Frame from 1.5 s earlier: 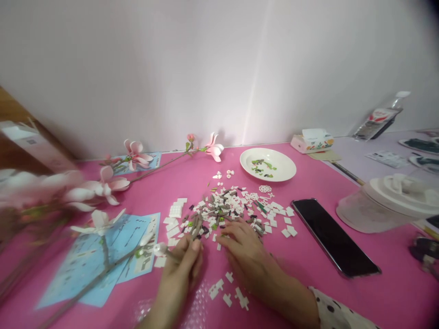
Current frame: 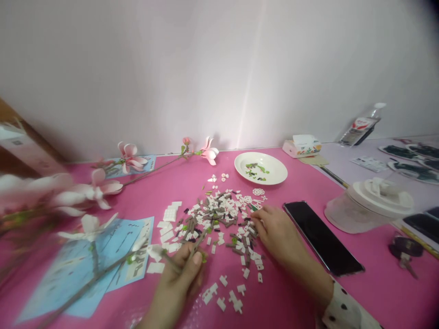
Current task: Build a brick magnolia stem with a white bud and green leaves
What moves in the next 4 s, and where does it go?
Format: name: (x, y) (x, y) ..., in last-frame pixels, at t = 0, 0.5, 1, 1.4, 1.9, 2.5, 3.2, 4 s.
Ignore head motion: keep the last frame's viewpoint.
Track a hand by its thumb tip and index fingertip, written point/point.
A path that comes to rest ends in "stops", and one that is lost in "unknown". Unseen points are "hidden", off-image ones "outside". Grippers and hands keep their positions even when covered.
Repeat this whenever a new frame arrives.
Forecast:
brown brick stem with white bud: (182, 267) (184, 267) (184, 267) (185, 267) (191, 273) (191, 274) (192, 276) (191, 279)
small green leaf brick: (204, 259) (206, 260) (206, 260) (207, 259) (215, 270) (213, 273) (214, 271) (216, 268)
tiny white bud brick: hidden hidden hidden (239, 232) (220, 271) (217, 272) (217, 277) (219, 268)
left hand: (203, 253)/(200, 268) (204, 251)/(199, 270) (203, 252)/(201, 271) (205, 253)/(204, 266) (217, 263)/(211, 276) (218, 259)/(213, 287) (222, 263)/(212, 289) (215, 265)/(213, 283)
right hand: (255, 217)/(252, 224) (256, 220)/(256, 227) (255, 223)/(254, 229) (244, 231)/(242, 234) (223, 273)/(225, 273) (221, 270)/(225, 278) (221, 269)/(223, 283) (223, 267)/(224, 274)

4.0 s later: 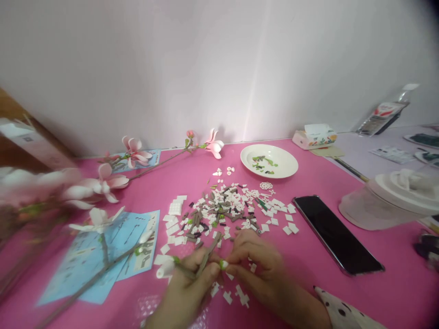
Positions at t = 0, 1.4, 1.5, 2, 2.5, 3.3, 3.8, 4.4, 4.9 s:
brown brick stem with white bud: (197, 273) (196, 271) (193, 268) (196, 272) (194, 269) (193, 268) (192, 268) (195, 268) (190, 265)
small green leaf brick: (222, 264) (223, 260) (228, 251) (220, 261) (216, 257) (214, 254) (213, 253) (215, 256) (214, 288)
tiny white bud brick: (225, 264) (226, 260) (231, 250) (223, 262) (219, 257) (216, 254) (216, 253) hidden hidden
left hand: (221, 261)/(219, 278) (219, 256)/(221, 272) (216, 252)/(220, 267) (221, 259)/(226, 253) (217, 253)/(219, 252) (217, 253)/(217, 252) (216, 250)/(216, 253) (223, 257)/(221, 251) (216, 249)/(215, 252)
right hand: (229, 263)/(231, 270) (230, 258)/(233, 263) (232, 251)/(234, 257) (228, 261)/(226, 263) (261, 209)/(254, 201) (257, 211)/(255, 214) (254, 213)/(252, 220) (233, 255)/(223, 260) (232, 256)/(229, 264)

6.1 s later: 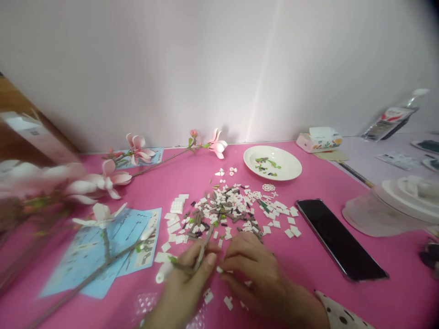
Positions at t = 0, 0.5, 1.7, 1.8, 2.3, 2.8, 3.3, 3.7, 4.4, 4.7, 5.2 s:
brown brick stem with white bud: (194, 269) (201, 277) (195, 267) (195, 267) (196, 270) (199, 271) (202, 272) (198, 272) (196, 272) (198, 274) (200, 275)
left hand: (214, 252)/(218, 245) (218, 265)/(221, 256) (220, 252)/(216, 270) (219, 252)/(218, 266) (224, 260)/(225, 261) (220, 264)/(220, 269) (224, 266)/(222, 272) (219, 262)/(222, 259) (217, 258)/(219, 268) (218, 262)/(214, 280) (223, 264)/(220, 282)
right hand: (226, 269)/(223, 275) (229, 268)/(224, 275) (233, 260)/(228, 268) (232, 259)/(228, 267) (233, 258)/(229, 264) (232, 259)/(231, 268) (230, 260)/(232, 271) (232, 267)/(231, 270) (233, 264)/(233, 269) (234, 263)/(232, 273) (231, 264)/(231, 275)

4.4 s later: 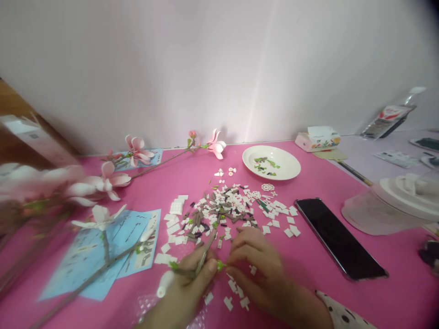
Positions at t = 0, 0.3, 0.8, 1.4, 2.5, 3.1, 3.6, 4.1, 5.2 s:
brown brick stem with white bud: (195, 272) (197, 274) (200, 276) (196, 275) (202, 288) (202, 287) (201, 282) (200, 283) (196, 282)
small green leaf brick: (221, 265) (221, 267) (222, 268) (221, 268) hidden (224, 277) (225, 272) (224, 272) (227, 248)
left hand: (216, 259)/(218, 268) (217, 262)/(213, 281) (222, 264)/(219, 282) (218, 261)/(214, 280) (229, 277)/(243, 266) (230, 276)/(240, 276) (226, 268)/(234, 259) (226, 268)/(229, 278) (219, 267)/(218, 285)
right hand: (232, 264)/(232, 269) (233, 263)/(231, 273) (230, 265)/(230, 275) (232, 266)/(231, 272) (229, 283)/(231, 303) (231, 277)/(233, 294) (236, 270)/(235, 281) (235, 268)/(235, 279) (235, 244)/(227, 248)

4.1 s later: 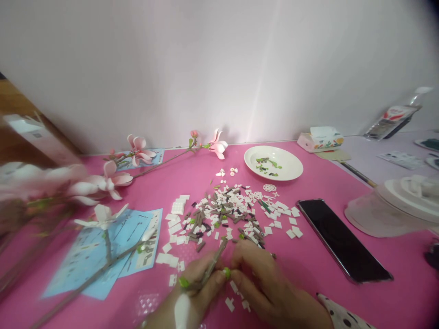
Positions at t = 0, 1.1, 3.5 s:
brown brick stem with white bud: (202, 283) (198, 283) (217, 306)
small green leaf brick: (226, 272) (229, 249) hidden
left hand: (228, 268)/(231, 279) (221, 268)/(220, 286) (211, 311)/(212, 305)
right hand: (238, 269)/(237, 280) (237, 245)/(229, 249) (237, 238)/(232, 221)

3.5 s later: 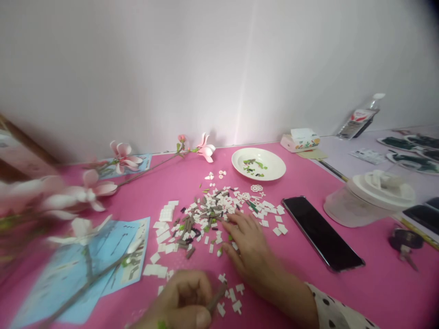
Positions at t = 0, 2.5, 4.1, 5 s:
brown brick stem with white bud: (206, 313) outside outside (201, 297)
left hand: (200, 318)/(202, 311) (200, 302)/(202, 301) (203, 296)/(204, 298) (205, 265)/(208, 265)
right hand: (226, 240)/(220, 223) (212, 213)/(209, 217) (196, 208)/(199, 207) (222, 269)/(222, 264)

